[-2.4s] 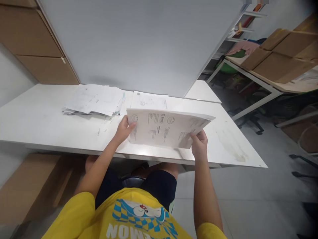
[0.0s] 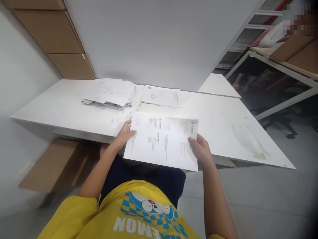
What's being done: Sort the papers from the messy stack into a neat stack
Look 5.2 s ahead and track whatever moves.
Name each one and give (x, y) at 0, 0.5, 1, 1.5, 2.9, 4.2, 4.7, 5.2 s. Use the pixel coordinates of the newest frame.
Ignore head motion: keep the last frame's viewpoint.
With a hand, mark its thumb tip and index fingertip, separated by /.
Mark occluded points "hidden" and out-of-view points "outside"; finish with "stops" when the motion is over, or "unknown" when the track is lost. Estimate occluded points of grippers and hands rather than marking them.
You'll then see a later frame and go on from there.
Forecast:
sheaf of printed forms with oval stamps: (162, 141) (158, 140) (151, 137) (153, 134) (161, 138) stops
left hand: (137, 131)/(135, 122) (131, 132)/(133, 124) (130, 125)/(132, 121) (134, 120)/(135, 115) (138, 125)/(137, 118) (135, 124)/(136, 119) (136, 126)/(137, 121) (139, 126)/(138, 120)
right hand: (188, 137)/(187, 135) (179, 135)/(178, 135) (178, 131)/(178, 131) (179, 130)/(177, 129) (181, 133)/(180, 133) stops

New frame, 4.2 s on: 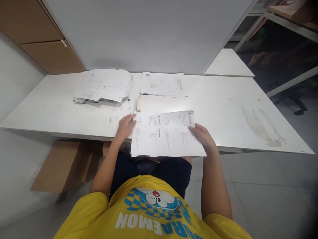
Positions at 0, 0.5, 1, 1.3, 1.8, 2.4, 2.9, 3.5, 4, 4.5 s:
sheaf of printed forms with oval stamps: (165, 134) (166, 134) (167, 134) (167, 133) (169, 130) (171, 124) (165, 126) (165, 129) (203, 93) (160, 84)
left hand: (134, 121)/(136, 115) (136, 123)/(137, 117) (139, 122)/(138, 116) (139, 122)/(138, 114) (135, 117)/(137, 108) (132, 116)/(139, 108) (131, 115)/(139, 109) (131, 114)/(139, 112) (133, 114)/(132, 103) (135, 117)/(134, 108)
right hand: (188, 127)/(186, 127) (187, 127)/(185, 127) (187, 127)/(184, 127) (187, 127)/(185, 127) (188, 125)/(184, 123) (185, 123)/(182, 124) (184, 124)/(182, 126) (184, 124)/(181, 126) (225, 103)/(221, 103) (182, 82)/(180, 84)

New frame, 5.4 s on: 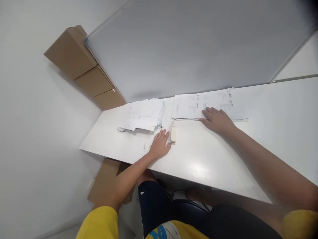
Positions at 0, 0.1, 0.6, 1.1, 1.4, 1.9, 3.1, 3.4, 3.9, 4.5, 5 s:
invoice sheets with QR code and round stamp: (143, 114) (143, 114) (143, 114) (140, 114) (139, 115) (154, 149) (166, 166) (171, 160) (239, 154) (230, 153) (205, 185)
left hand: (170, 143)/(169, 132) (170, 143)/(169, 133) (148, 126)/(141, 120) (147, 128)/(142, 117) (142, 123)/(145, 122) (157, 167)/(162, 160) (160, 178)/(175, 173) (160, 179)/(161, 161) (181, 154)/(174, 142) (178, 152)/(179, 146) (166, 174)/(161, 163)
right hand: (202, 118)/(202, 112) (202, 118)/(202, 113) (220, 137)/(211, 133) (214, 132)/(208, 132) (209, 131)/(205, 134) (179, 170)/(173, 162) (200, 162)/(189, 165) (201, 167)/(200, 164) (285, 173)/(286, 168) (280, 170)/(278, 157) (258, 190)/(248, 177)

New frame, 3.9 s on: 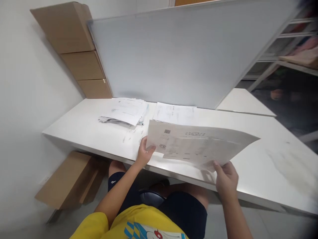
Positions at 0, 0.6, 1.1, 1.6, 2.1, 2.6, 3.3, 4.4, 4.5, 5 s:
invoice sheets with QR code and round stamp: (191, 144) (186, 146) (168, 168) (163, 160) (166, 158) (163, 147) (162, 148) (196, 117) (185, 112) (175, 114)
left hand: (155, 145)/(151, 136) (152, 146)/(153, 141) (139, 163)/(136, 154) (136, 150)/(135, 146) (138, 147)/(137, 143) (148, 137)/(153, 131) (146, 138)/(153, 133) (132, 130)/(131, 135) (133, 130)/(132, 135) (134, 133)/(134, 136)
right hand: (212, 161)/(213, 160) (210, 160)/(211, 153) (198, 172)/(194, 166) (188, 167)/(188, 162) (192, 169)/(192, 165) (182, 155)/(183, 153) (180, 154)/(181, 152) (217, 132)/(218, 131) (206, 124)/(208, 124) (194, 119)/(196, 117)

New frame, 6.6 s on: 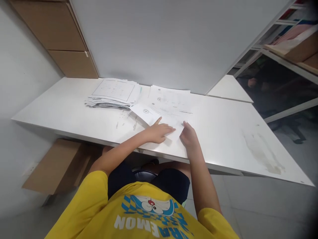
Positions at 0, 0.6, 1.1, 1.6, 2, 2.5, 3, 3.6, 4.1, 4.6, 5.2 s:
white sheet with round stamp: (155, 121) (158, 124) (158, 124) (163, 137) (205, 144) (195, 138) (200, 143) (202, 147) (201, 156) (199, 160) (198, 157)
small sheet with printed tables: (115, 89) (115, 89) (117, 90) (150, 121) (174, 140) (177, 141) (175, 143) (177, 147) (176, 153) (172, 154) (170, 156)
left hand: (164, 134)/(174, 131) (125, 102)/(128, 101) (128, 100)/(128, 97) (158, 127)/(163, 123) (178, 155)/(188, 151) (165, 145)/(162, 135) (154, 144)/(153, 141) (156, 149)/(155, 155) (155, 158)/(154, 160) (147, 154)/(149, 154) (151, 157)/(152, 155)
right hand: (185, 122)/(180, 120) (178, 125)/(176, 121) (179, 126)/(178, 122) (181, 128)/(179, 127) (202, 140)/(198, 135) (187, 151)/(184, 145) (187, 152)/(181, 144) (196, 164)/(188, 161) (165, 187)/(159, 186) (188, 168)/(192, 164) (182, 168)/(185, 163)

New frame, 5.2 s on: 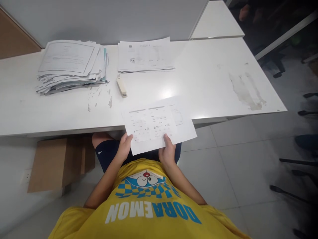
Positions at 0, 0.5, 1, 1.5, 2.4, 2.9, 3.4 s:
white sheet with round stamp: (181, 118) (182, 116) (183, 112) (167, 105) (162, 99) (161, 103) (160, 98)
small sheet with printed tables: (150, 127) (153, 126) (149, 125) (136, 111) (136, 105) stops
left hand: (134, 134)/(136, 131) (134, 132)/(137, 131) (134, 130)/(136, 130) (119, 117)/(109, 104) (120, 112)/(110, 99) (125, 85)/(122, 76) (127, 87)/(126, 77)
right hand: (166, 134)/(170, 128) (166, 132)/(168, 126) (161, 132)/(165, 126) (149, 117)/(149, 111) (146, 114)/(144, 107) stops

